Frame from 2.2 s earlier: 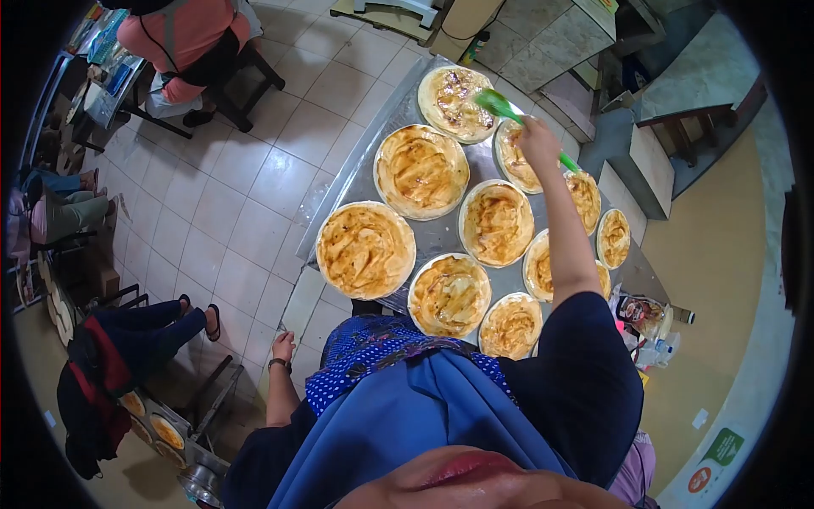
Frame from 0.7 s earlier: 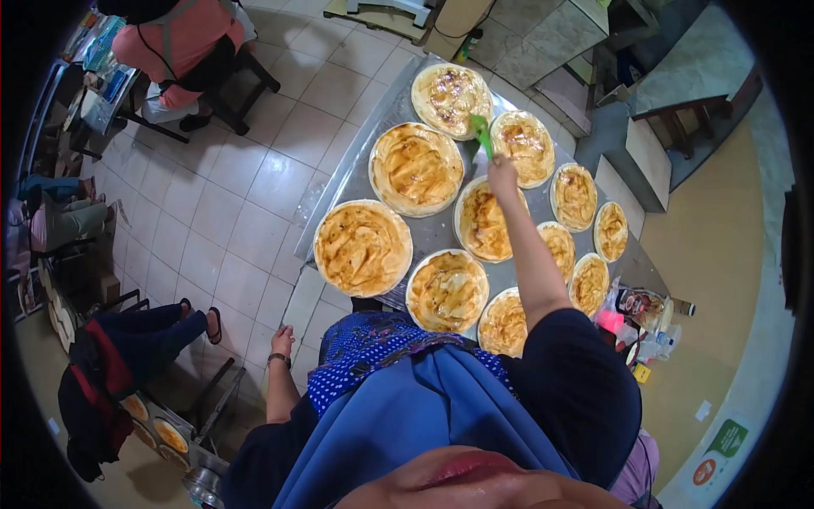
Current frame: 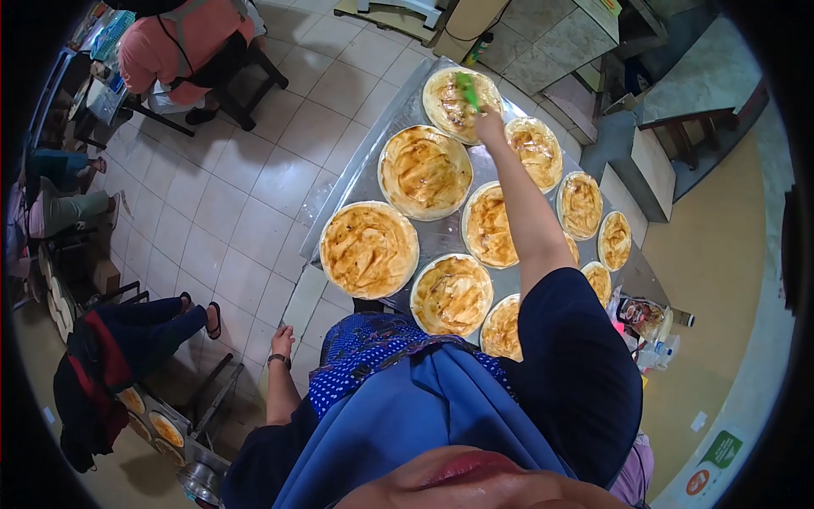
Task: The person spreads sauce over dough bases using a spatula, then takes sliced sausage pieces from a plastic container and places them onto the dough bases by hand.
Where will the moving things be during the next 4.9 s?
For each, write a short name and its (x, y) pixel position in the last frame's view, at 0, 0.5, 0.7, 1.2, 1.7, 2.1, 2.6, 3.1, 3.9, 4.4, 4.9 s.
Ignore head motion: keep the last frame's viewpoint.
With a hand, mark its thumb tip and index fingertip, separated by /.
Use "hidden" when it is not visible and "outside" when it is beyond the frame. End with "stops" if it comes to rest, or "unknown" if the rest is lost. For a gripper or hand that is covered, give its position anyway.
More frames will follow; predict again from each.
green plastic spatula: (476, 104) (467, 95) (453, 105) (463, 119) (509, 120) (490, 143) (594, 277) (601, 373) (601, 359) stops
left hand: (292, 324)/(290, 325) (292, 327)/(291, 329) (292, 323)/(290, 324) (294, 319)/(292, 318) (291, 322)/(289, 323) (296, 309)/(294, 309) (328, 302)/(322, 299) (392, 316)/(384, 310) (421, 334)/(414, 328) (402, 366)/(396, 363) (460, 458)/(455, 459)
right hand: (476, 114)/(477, 109) (468, 101)/(468, 94) (459, 113)/(461, 107) (466, 132)/(469, 125) (513, 133)/(514, 129) (490, 161)/(494, 155) (588, 297)/(590, 294) (597, 376)/(600, 376) (607, 399)/(614, 407) (414, 407)/(414, 401) (432, 422)/(421, 412)

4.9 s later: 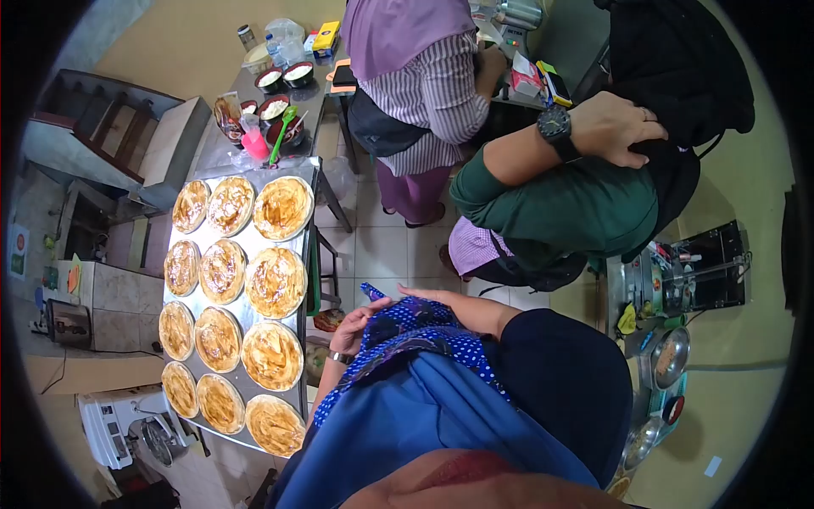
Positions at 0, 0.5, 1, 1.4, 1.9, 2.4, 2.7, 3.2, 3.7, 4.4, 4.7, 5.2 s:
left hand: (365, 316)/(372, 318) (401, 279)/(405, 278) (401, 281)/(407, 274) (393, 283)/(400, 277) (382, 282)/(389, 275) (390, 279)/(396, 274) (397, 277)/(401, 273) (399, 282)/(403, 275) stops
right hand: (396, 308)/(397, 318) (380, 265)/(387, 272) (432, 269)/(430, 259) (437, 263)/(435, 261) (403, 248)/(413, 253) (395, 253)/(402, 255) (397, 251)/(401, 259) (407, 242)/(413, 254) (402, 244)/(400, 245) (401, 275)/(397, 272) (408, 271)/(404, 268) (409, 270)/(404, 267)

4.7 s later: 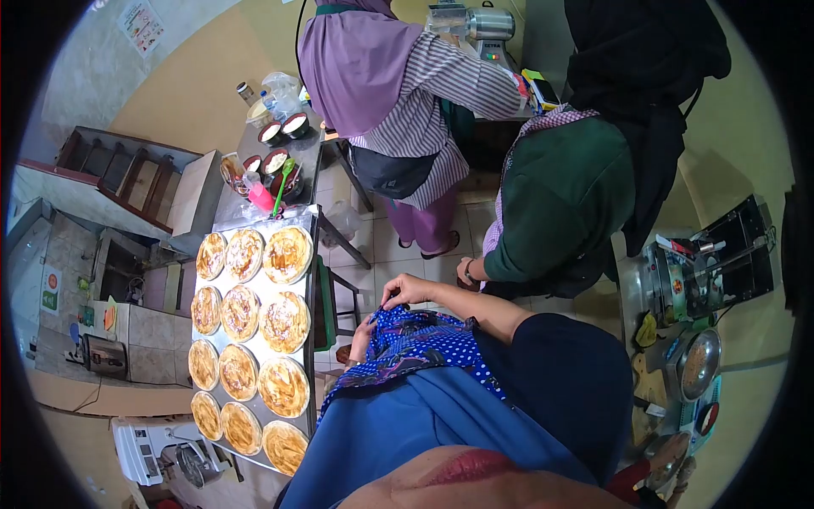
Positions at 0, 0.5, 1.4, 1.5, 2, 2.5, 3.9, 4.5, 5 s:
small bottle with yellow cap: hidden hidden hidden hidden hidden (468, 69) (438, 174) (371, 264) (389, 308)
left hand: (377, 320)/(382, 311) (376, 319)/(382, 312) (337, 331)/(348, 333) (333, 327)/(347, 332) (344, 339)/(341, 331) (360, 347)/(359, 347) (373, 278)/(348, 246) (347, 279)/(336, 265) (389, 326)/(380, 312)
right hand: (386, 308)/(383, 305) (387, 306)/(384, 304) (442, 323)/(446, 323) (433, 317)/(434, 322) (428, 251)/(431, 265) (413, 275)/(419, 279) (402, 154)/(415, 152) (340, 248)/(363, 248) (352, 300)/(366, 296)

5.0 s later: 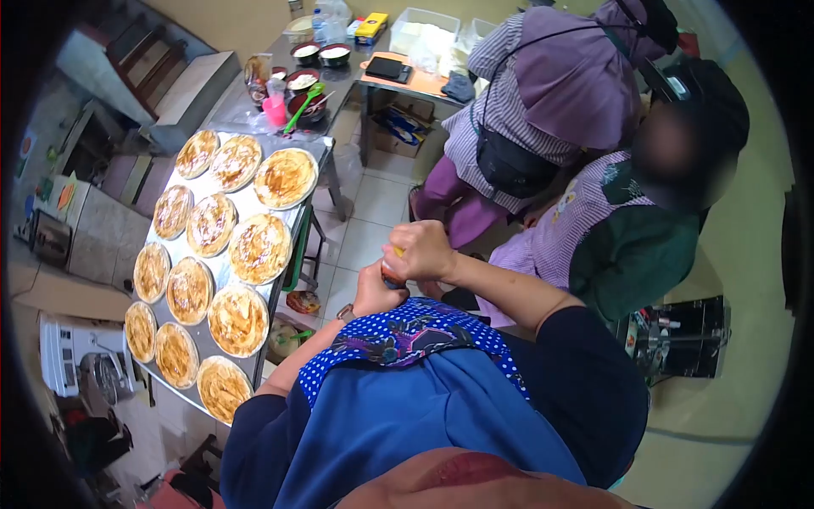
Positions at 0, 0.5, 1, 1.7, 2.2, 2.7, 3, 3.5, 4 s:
small bottle with yellow cap: (393, 270) (388, 301) (358, 259) (338, 269) (343, 263) (360, 257) hidden hidden hidden
left hand: (406, 289)/(399, 272) (406, 306)/(405, 292) (385, 279)/(378, 267) (361, 277)/(349, 269) (360, 271)/(347, 253) (365, 266)/(356, 256) (378, 262)/(367, 250) (404, 283)/(394, 265) (395, 315)/(389, 291)
right hand: (388, 252)/(402, 252) (381, 298)/(393, 280) (363, 232)/(372, 226) (404, 272)/(397, 284) (410, 275)/(405, 286) (368, 240)/(365, 248) (365, 237)/(383, 241) (370, 260)/(386, 258) (386, 308)/(386, 285)

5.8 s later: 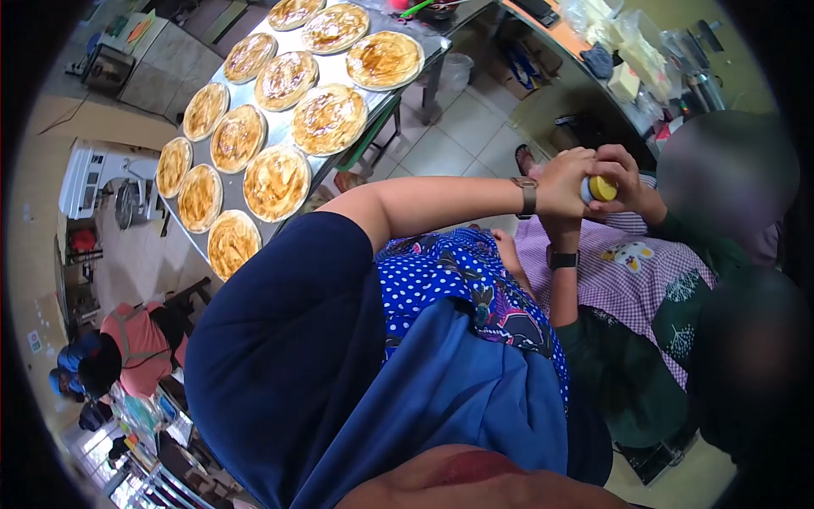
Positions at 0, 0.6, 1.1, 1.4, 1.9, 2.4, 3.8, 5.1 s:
small bottle with yellow cap: (594, 190) (667, 214) (667, 214) (667, 214) hidden hidden hidden hidden
green plastic container of sausage slices: (370, 134) (370, 134) hidden hidden hidden hidden hidden (344, 269)
left hand: (602, 213)/(612, 174) (534, 211)/(547, 177) (345, 228)/(344, 224) (334, 230)/(334, 229) (342, 232)/(341, 232) (351, 254)/(350, 254) (337, 177)/(334, 182) (367, 348)/(365, 349)
right hand: (510, 219)/(506, 211) (468, 235)/(465, 227) (414, 195)/(414, 190) (395, 166)/(393, 164) (388, 125)/(391, 128) (373, 125)/(376, 127) (430, 100)/(433, 102) (394, 217)/(406, 218)

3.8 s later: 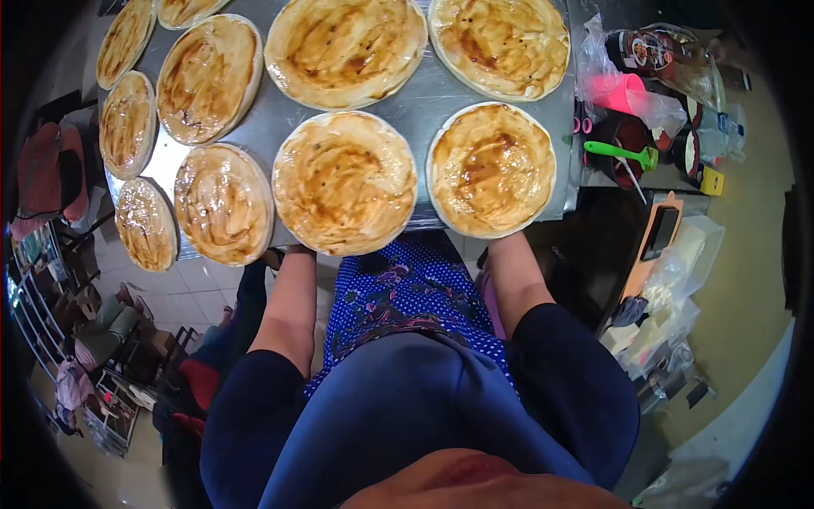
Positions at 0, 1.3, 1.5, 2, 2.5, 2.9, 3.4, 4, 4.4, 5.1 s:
green plastic container of sausage slices: hidden (267, 387) (283, 428) (324, 436) (333, 367) (333, 369) (333, 372) (329, 368) (329, 374) (304, 397)
round pan of sauced dough: (499, 41) (499, 41) (499, 41) (499, 41) (499, 41) (490, 32) (495, 28) (499, 32) (513, 30) outside
left hand: (313, 190)/(306, 187) (249, 381)/(247, 377) (243, 397)/(238, 389) (243, 388)/(244, 380) (231, 382)/(239, 373) unknown
right hand: (484, 180)/(485, 179) (337, 359)/(349, 351) (357, 426)/(365, 404) (413, 440)/(418, 421) (584, 20)/(573, 23) outside/(536, 14) outside/(555, 4) outside/(537, 10) (597, 4)/(558, 16) (183, 28)/(213, 16)

